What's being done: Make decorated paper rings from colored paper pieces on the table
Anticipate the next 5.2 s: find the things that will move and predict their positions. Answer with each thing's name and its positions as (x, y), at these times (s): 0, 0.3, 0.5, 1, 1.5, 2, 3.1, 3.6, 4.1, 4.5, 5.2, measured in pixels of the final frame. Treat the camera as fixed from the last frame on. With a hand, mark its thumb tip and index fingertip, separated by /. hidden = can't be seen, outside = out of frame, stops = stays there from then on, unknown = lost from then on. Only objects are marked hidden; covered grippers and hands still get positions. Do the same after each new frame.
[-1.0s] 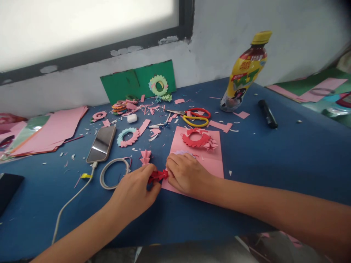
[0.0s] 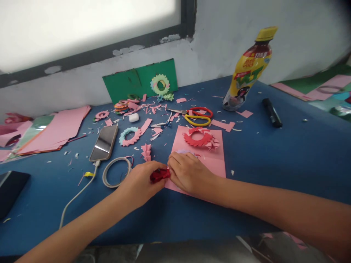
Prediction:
red folded paper tassel: (160, 175) (160, 172) (160, 172) (156, 176) (155, 186) (151, 187) (145, 183) (145, 183) (145, 182) (145, 182) (145, 179)
purple paper ring: (184, 153) (184, 153) (184, 153) (184, 153) (181, 153) (181, 153) (155, 149) stops
left hand: (165, 178)/(168, 171) (164, 174)/(167, 176) (160, 173)/(165, 174) (161, 177)/(162, 176) (162, 166)/(168, 161) (164, 170)/(166, 173) (144, 196)/(146, 204) (144, 195)/(147, 205) (145, 192)/(147, 205) (135, 185)/(131, 198) (144, 181)/(146, 179)
right hand: (170, 169)/(171, 169) (172, 170)/(171, 169) (171, 168)/(171, 168) (171, 168)/(171, 168) (171, 169)/(170, 169) (170, 169)/(170, 170) (154, 170)/(155, 170) (151, 168)/(154, 168) stops

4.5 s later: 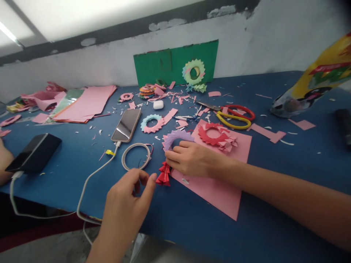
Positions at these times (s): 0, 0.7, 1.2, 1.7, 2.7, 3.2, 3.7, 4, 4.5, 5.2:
red folded paper tassel: (164, 175) (164, 171) (169, 173) (169, 178) (163, 177) (162, 179) (160, 181) stops
purple paper ring: (178, 140) (180, 141) (185, 143) (185, 148) stops
left hand: (156, 176)/(149, 187) (164, 174)/(165, 171) (162, 179)/(169, 181) (163, 178)/(169, 181) (162, 182)/(166, 172) (161, 180)/(168, 175) (133, 136)/(131, 135) (137, 119)/(124, 124) (132, 118)/(125, 128) (124, 133)/(122, 119)
right hand: (171, 162)/(174, 164) (171, 164)/(174, 165) (179, 169)/(180, 171) (176, 174)/(180, 172) (175, 173)/(179, 175) (169, 176)/(167, 176) stops

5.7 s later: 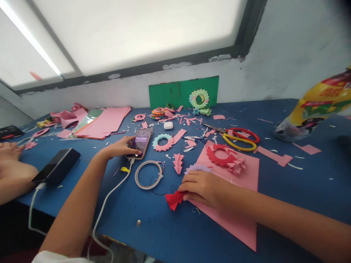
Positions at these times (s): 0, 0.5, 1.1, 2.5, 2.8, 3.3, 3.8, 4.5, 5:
left hand: (142, 152)/(137, 136) (142, 144)/(138, 137) (139, 152)/(136, 137) (149, 136)/(137, 132) (149, 136)/(136, 127) (177, 204)/(175, 197) (174, 200)/(176, 201) (171, 201)/(177, 196) (173, 211)/(177, 198)
right hand: (183, 195)/(179, 195) (183, 196)/(179, 195) (184, 196)/(179, 195) (183, 195)/(180, 196) (184, 196)/(179, 196) (186, 195)/(177, 194) (184, 199)/(179, 196) (181, 195)/(178, 195) (186, 205)/(181, 194)

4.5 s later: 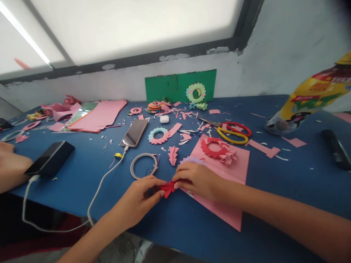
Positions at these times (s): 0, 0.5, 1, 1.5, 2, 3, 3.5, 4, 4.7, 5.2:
red folded paper tassel: (168, 188) (170, 188) (172, 186) (168, 186) (167, 183) (161, 184) (165, 182) stops
purple paper ring: (191, 161) (191, 162) (188, 164) (186, 166) (186, 166) (186, 174) (189, 171) (191, 171) stops
white tape roll: (144, 167) (144, 167) (144, 167) (144, 167) (144, 167) (144, 167) (144, 167) (144, 167) (138, 163) (136, 160)
left hand: (164, 190)/(170, 186) (167, 199)/(170, 187) (163, 189)/(169, 188) (165, 190)/(169, 187) (159, 188)/(164, 184) (157, 191)/(159, 186) (155, 186)/(160, 183) (165, 188)/(168, 185) (146, 171)/(149, 176) (137, 165)/(139, 152)
right hand: (175, 185)/(172, 185) (179, 193)/(174, 184) (176, 191)/(176, 186) (175, 185)/(174, 186) (179, 183)/(175, 180) (192, 190)/(183, 176) (199, 182)/(199, 178) (204, 183)/(203, 181) (239, 149)/(241, 148) (239, 101)/(236, 102)

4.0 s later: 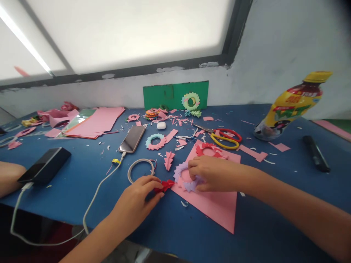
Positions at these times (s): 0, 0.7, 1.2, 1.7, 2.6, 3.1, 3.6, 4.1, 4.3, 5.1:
white tape roll: (141, 172) (136, 168) (134, 166) (135, 165) (137, 164) (139, 164) (140, 165) (141, 170) (141, 170) (140, 173)
red and yellow scissors: (221, 136) (221, 136) (221, 136) (219, 135) (231, 110) (182, 161) (182, 157) (179, 162) (179, 162) (178, 165)
left hand: (162, 193)/(165, 189) (144, 177)/(147, 181) (135, 170)/(137, 157) unknown
right hand: (199, 187)/(198, 185) (231, 154)/(233, 153) (228, 110)/(227, 111) (218, 137)/(224, 132) (223, 118)/(233, 106) (187, 166)/(182, 153) (186, 162)/(183, 148) (183, 165)/(183, 155) (183, 167)/(184, 155) (184, 167)/(183, 160)

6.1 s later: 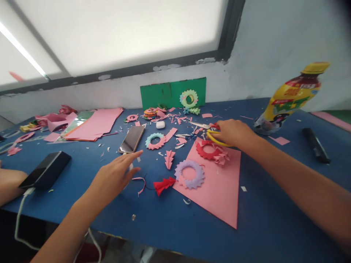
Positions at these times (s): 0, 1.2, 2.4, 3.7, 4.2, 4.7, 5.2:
red folded paper tassel: (163, 186) (164, 187) (161, 189) (164, 185) (164, 185) (165, 180) (166, 179)
red and yellow scissors: (213, 132) (222, 137) stops
small white tape piece: (139, 159) (164, 180) hidden hidden (166, 186) (170, 182) (172, 180)
left hand: (139, 167)/(142, 151) (155, 187)/(158, 181) (160, 193)/(162, 188) (156, 188)/(162, 185) (158, 188)/(164, 187) (166, 182)/(170, 180) (169, 181)/(169, 182)
right hand: (208, 134)/(218, 132) (166, 179)/(176, 185) (165, 186)/(170, 191) (164, 185)/(176, 185) (171, 180)/(178, 187) (174, 180)/(180, 183) (175, 178)/(174, 178)

